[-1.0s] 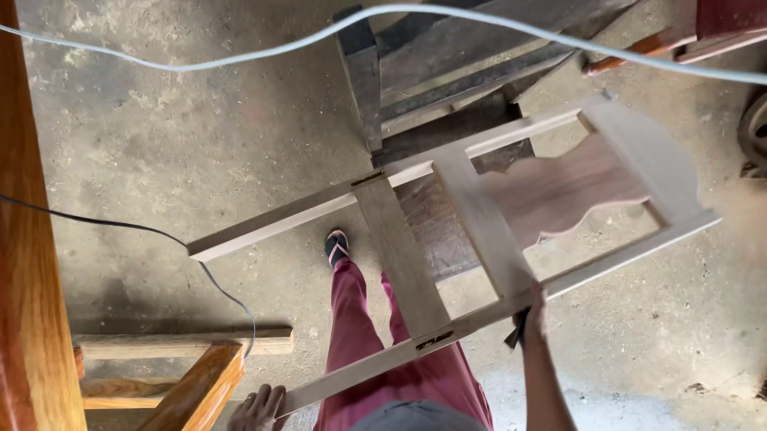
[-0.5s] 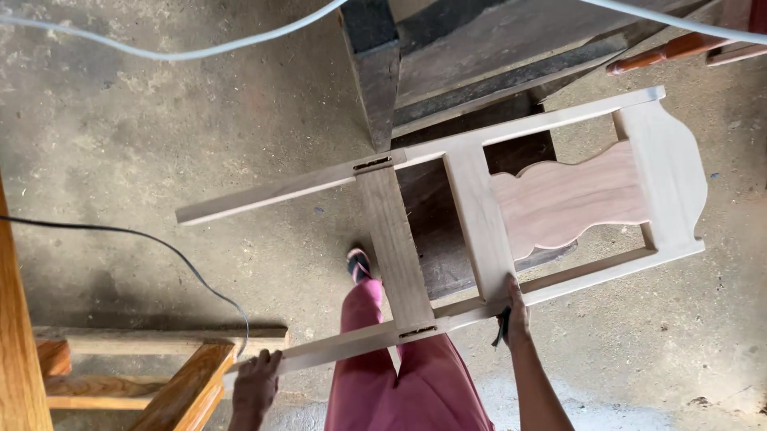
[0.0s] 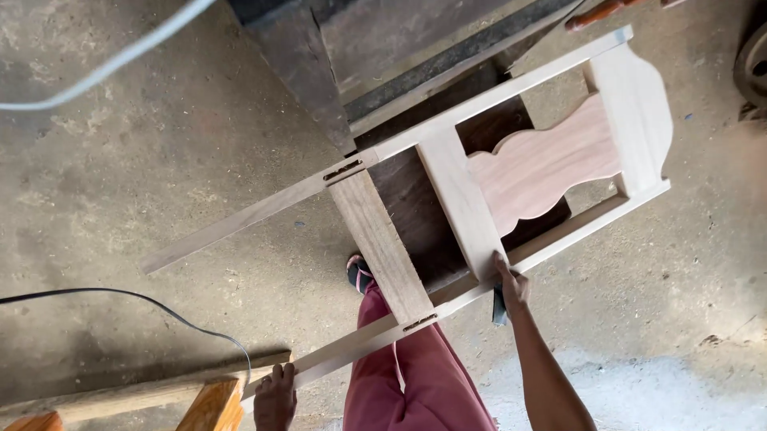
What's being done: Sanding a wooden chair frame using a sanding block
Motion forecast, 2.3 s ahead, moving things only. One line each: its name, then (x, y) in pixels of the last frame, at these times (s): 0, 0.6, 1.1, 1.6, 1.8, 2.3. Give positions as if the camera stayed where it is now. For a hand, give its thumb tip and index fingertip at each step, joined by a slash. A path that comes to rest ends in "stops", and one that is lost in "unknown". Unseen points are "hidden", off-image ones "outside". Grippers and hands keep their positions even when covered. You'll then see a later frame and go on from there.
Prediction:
black sanding block: (499, 306) (503, 303) (504, 327) (397, 327) (389, 330) (381, 338)
left hand: (294, 373)/(289, 371) (291, 372)/(288, 371) (266, 400)/(238, 401) (401, 337)/(415, 330) (370, 343)/(387, 345) (398, 346)/(368, 337)
right hand: (496, 255)/(497, 281) (497, 253)/(502, 275) (511, 271)/(501, 287) (388, 281)/(385, 294) (399, 306)/(394, 293) (425, 183)/(443, 151)

